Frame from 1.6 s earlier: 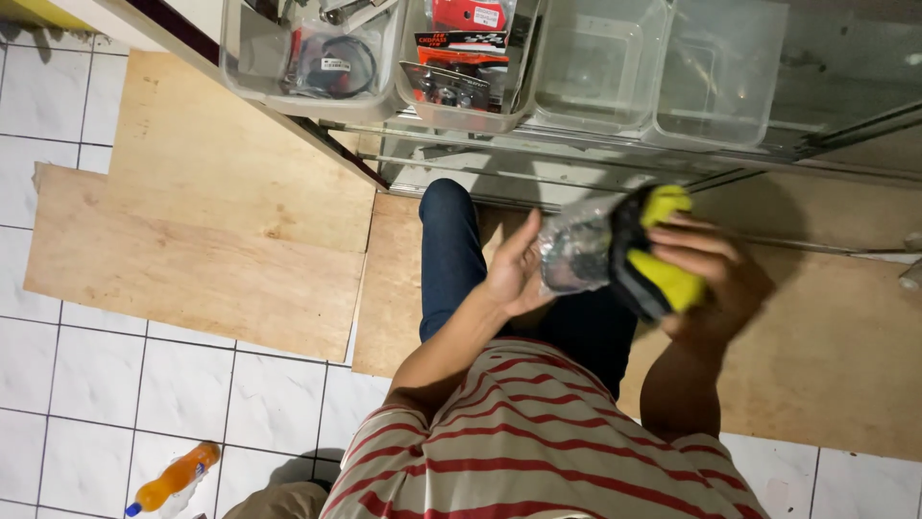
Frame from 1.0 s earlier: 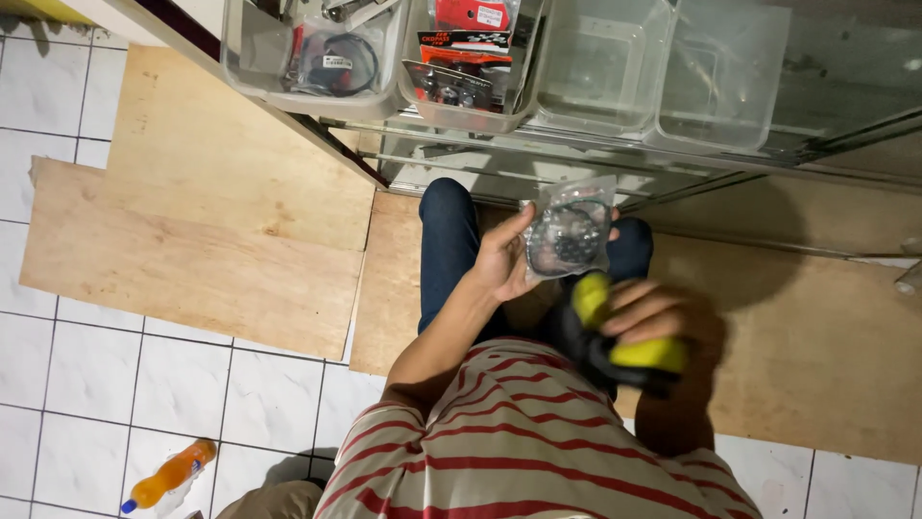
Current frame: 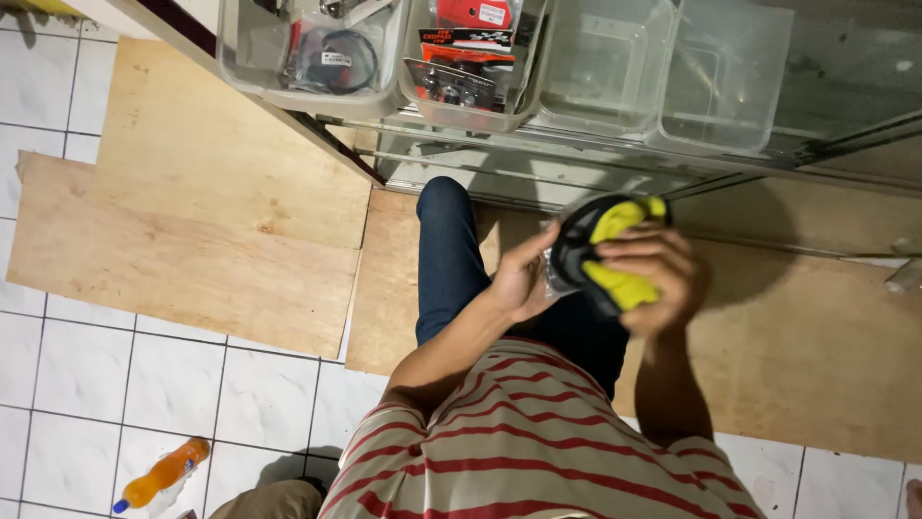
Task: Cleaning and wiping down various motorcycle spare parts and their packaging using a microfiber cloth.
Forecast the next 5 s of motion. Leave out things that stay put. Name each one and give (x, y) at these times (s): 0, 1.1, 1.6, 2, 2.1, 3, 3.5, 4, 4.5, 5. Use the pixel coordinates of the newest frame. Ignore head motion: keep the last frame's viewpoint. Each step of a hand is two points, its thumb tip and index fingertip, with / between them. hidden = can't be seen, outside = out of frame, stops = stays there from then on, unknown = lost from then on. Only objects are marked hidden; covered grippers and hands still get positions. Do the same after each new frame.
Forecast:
yellow and grey microfiber cloth: (606, 252) (594, 343) (579, 298) (694, 297) (690, 275) (593, 226) (619, 226) (559, 282) (648, 266) (605, 265)
clear plastic bag of seals and small parts: (552, 268) (588, 229) (594, 228) (595, 236) (600, 244) (548, 264) (568, 227) (579, 207) (573, 229) (574, 229)
left hand: (548, 223)/(593, 226) (557, 212)/(582, 212) (563, 207)/(599, 221) (561, 207)/(602, 207) (568, 216)/(610, 219) (548, 202)/(586, 201) (530, 202)/(572, 204) (542, 201)/(585, 211) (539, 204)/(580, 214) (545, 209)/(576, 220)
right hand: (618, 298)/(618, 260) (642, 377)/(595, 346) (595, 359)/(578, 309) (750, 344)/(716, 322) (703, 322)/(693, 289) (606, 263)/(612, 224) (605, 252)/(624, 220) (556, 314)/(556, 298) (644, 276)/(668, 265) (592, 278)/(599, 265)

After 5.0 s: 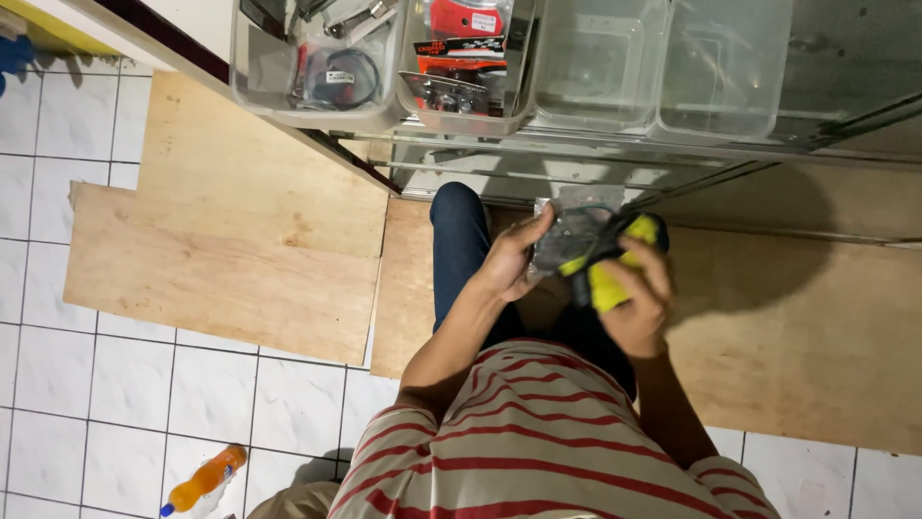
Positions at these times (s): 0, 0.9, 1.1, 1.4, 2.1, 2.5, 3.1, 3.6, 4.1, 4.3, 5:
yellow and grey microfiber cloth: (608, 261) (595, 260) (668, 225) (575, 313) (663, 255) (612, 251) (602, 235) (590, 329) (566, 303) (583, 361) (586, 335)
clear plastic bag of seals and small parts: (575, 226) (579, 208) (573, 240) (576, 218) (572, 237) (554, 250) (546, 256) (561, 219) (558, 212) (567, 222) (554, 215)
left hand: (544, 208)/(577, 217) (553, 210)/(585, 218) (537, 211)/(575, 217) (541, 202)/(592, 218) (540, 209)/(590, 208) (541, 219)/(572, 229) (540, 218)/(572, 222) (523, 201)/(567, 186) (519, 191)/(587, 182) (512, 192)/(591, 181) (493, 187)/(568, 166)
right hand: (596, 274)/(601, 262) (597, 272)/(601, 252) (663, 243)/(674, 219) (572, 322)/(587, 302) (660, 279)/(668, 259) (594, 262)/(604, 246) (602, 267)/(627, 242) (585, 336)/(583, 305) (580, 328)/(566, 295) (598, 372)/(589, 329) (611, 344)/(597, 302)

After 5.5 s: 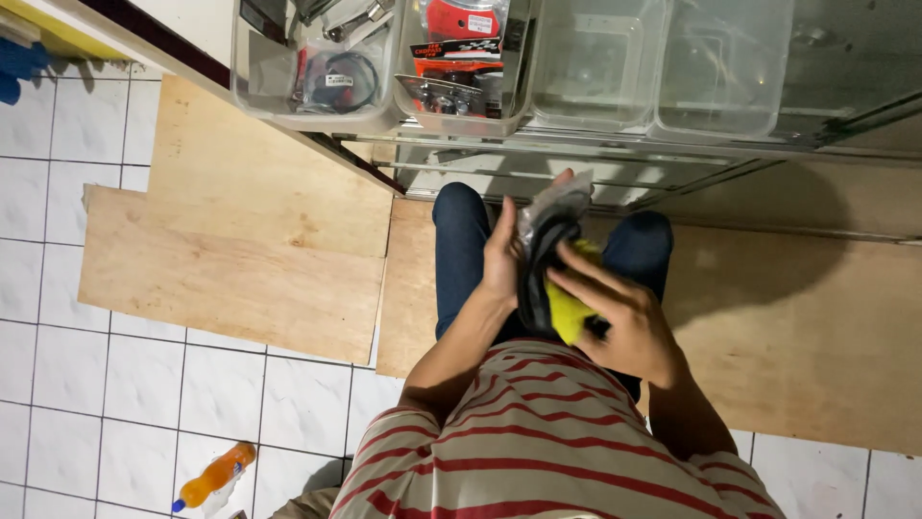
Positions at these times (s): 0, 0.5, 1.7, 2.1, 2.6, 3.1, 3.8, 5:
yellow and grey microfiber cloth: (556, 285) (596, 239) (571, 331) (567, 257) (625, 240) (563, 306) (555, 324) (556, 268)
clear plastic bag of seals and small parts: (555, 205) (553, 250) (553, 224) (529, 218) (556, 240) (544, 214) (550, 217) (535, 195)
left hand: (506, 194)/(567, 176) (529, 212)/(585, 204) (501, 190)/(573, 188) (527, 208)/(571, 212) (525, 216)/(573, 221) (503, 194)/(565, 190) (510, 190)/(574, 187) (510, 202)/(567, 181)
right hand: (579, 319)/(560, 264) (594, 284)/(608, 221) (618, 373)/(579, 303) (570, 292)/(567, 247) (612, 284)/(624, 229) (572, 328)/(559, 282) (579, 340)/(557, 297) (560, 298)/(560, 262)

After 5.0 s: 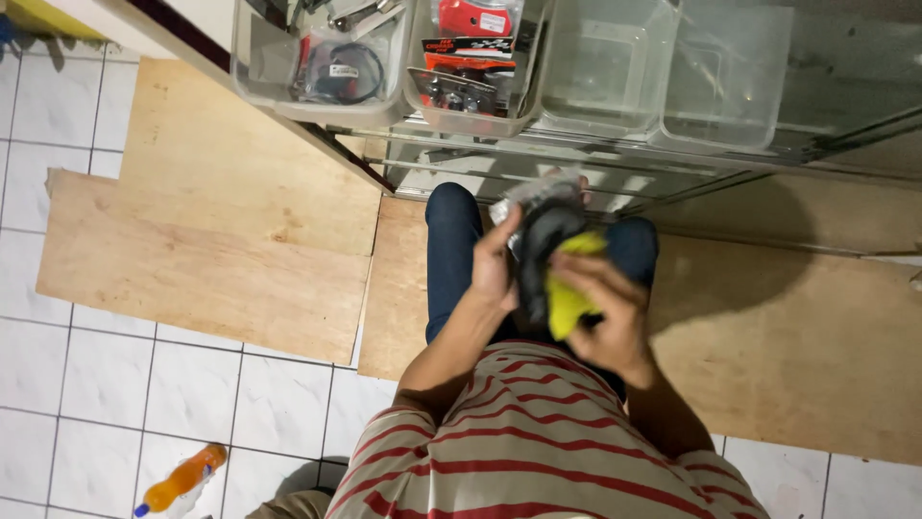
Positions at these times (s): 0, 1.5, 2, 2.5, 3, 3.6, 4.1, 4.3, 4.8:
yellow and grey microfiber cloth: (558, 270) (562, 274) (614, 233) (620, 306) (556, 304) (548, 283) (605, 240) (545, 259) (633, 248)
clear plastic bag of seals and small parts: (539, 196) (546, 194) (552, 234) (559, 219) (552, 210) (562, 206) (543, 237) (572, 187) (552, 227)
left hand: (515, 202)/(570, 183) (504, 186)/(573, 171) (526, 207)/(575, 209) (512, 190)/(577, 180) (508, 184)/(574, 178) (513, 192)/(579, 197) (511, 206)/(576, 203) (497, 197)/(566, 187) (496, 202)/(561, 205)
right hand: (561, 300)/(562, 264) (566, 305)/(568, 268) (613, 269)/(633, 219) (606, 311)/(611, 258) (566, 343)/(552, 291) (557, 322)/(554, 271) (619, 279)/(626, 213) (555, 306)/(552, 252) (609, 309)/(600, 252)

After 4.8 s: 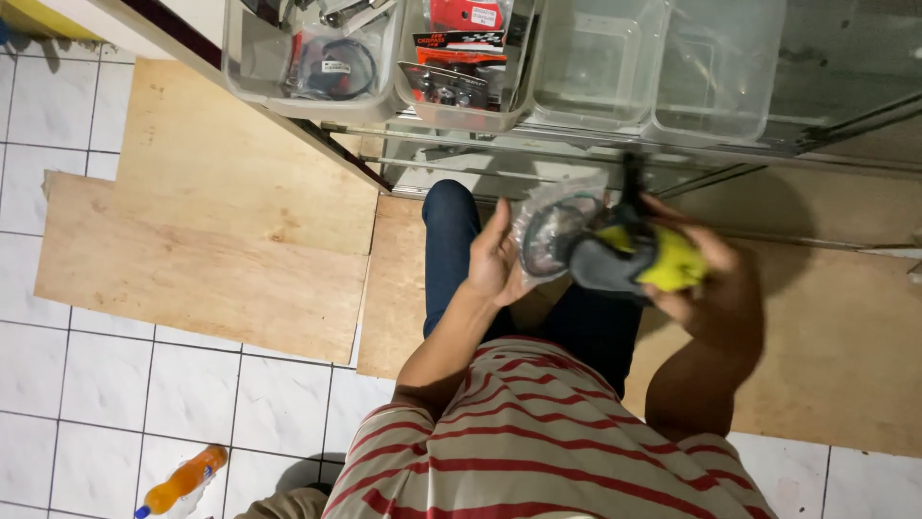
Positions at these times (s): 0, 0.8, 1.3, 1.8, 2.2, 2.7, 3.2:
yellow and grey microfiber cloth: (635, 248) (615, 250) (558, 349) (537, 341) (639, 280) (596, 314) (549, 324)
clear plastic bag of seals and small parts: (555, 226) (551, 227) (546, 218) (578, 231) (574, 241) (552, 223) (547, 221)
left hand: (499, 200)/(564, 204) (518, 210)/(562, 203) (521, 205)/(560, 193) (541, 222)/(564, 220) (552, 229)/(594, 223) (524, 209)/(584, 190) (521, 208)/(584, 185)
right hand: (610, 308)/(602, 252) (614, 306)/(610, 242) (593, 388)/(556, 342) (552, 354)/(543, 321) (682, 289)/(667, 272) (635, 345)/(608, 304) (562, 338)/(552, 304)

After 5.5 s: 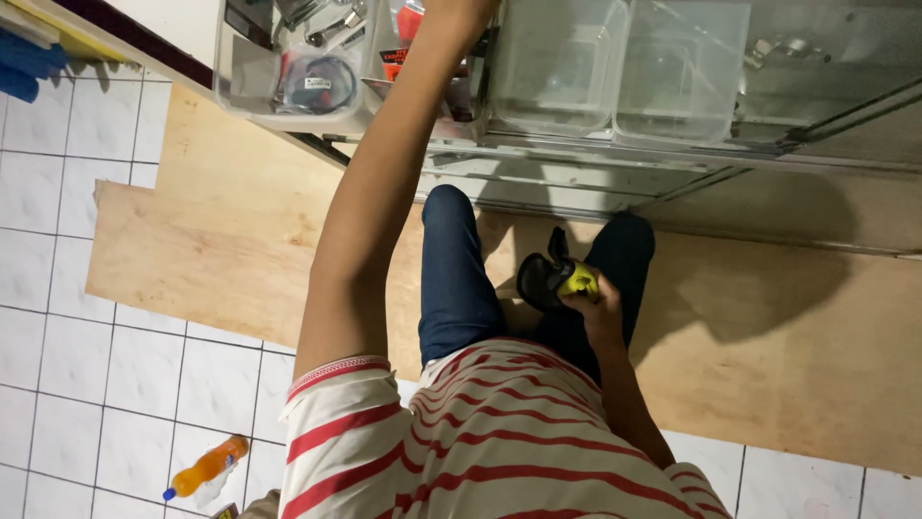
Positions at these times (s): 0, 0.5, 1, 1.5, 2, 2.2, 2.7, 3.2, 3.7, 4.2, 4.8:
yellow and grey microfiber cloth: (556, 275) (556, 274) (564, 272) (565, 256) (555, 230) (538, 258) (598, 259) (657, 262) (622, 281) (605, 282) (657, 239)
right hand: (565, 300)/(571, 267) (568, 294)/(574, 263) (580, 289)/(583, 267) (620, 242)/(594, 218) (598, 241)/(601, 231) (658, 239)/(667, 224) (744, 286)/(763, 279) (801, 240)/(800, 231) (696, 328)/(689, 314) (691, 263)/(691, 249) (708, 244)/(731, 240)

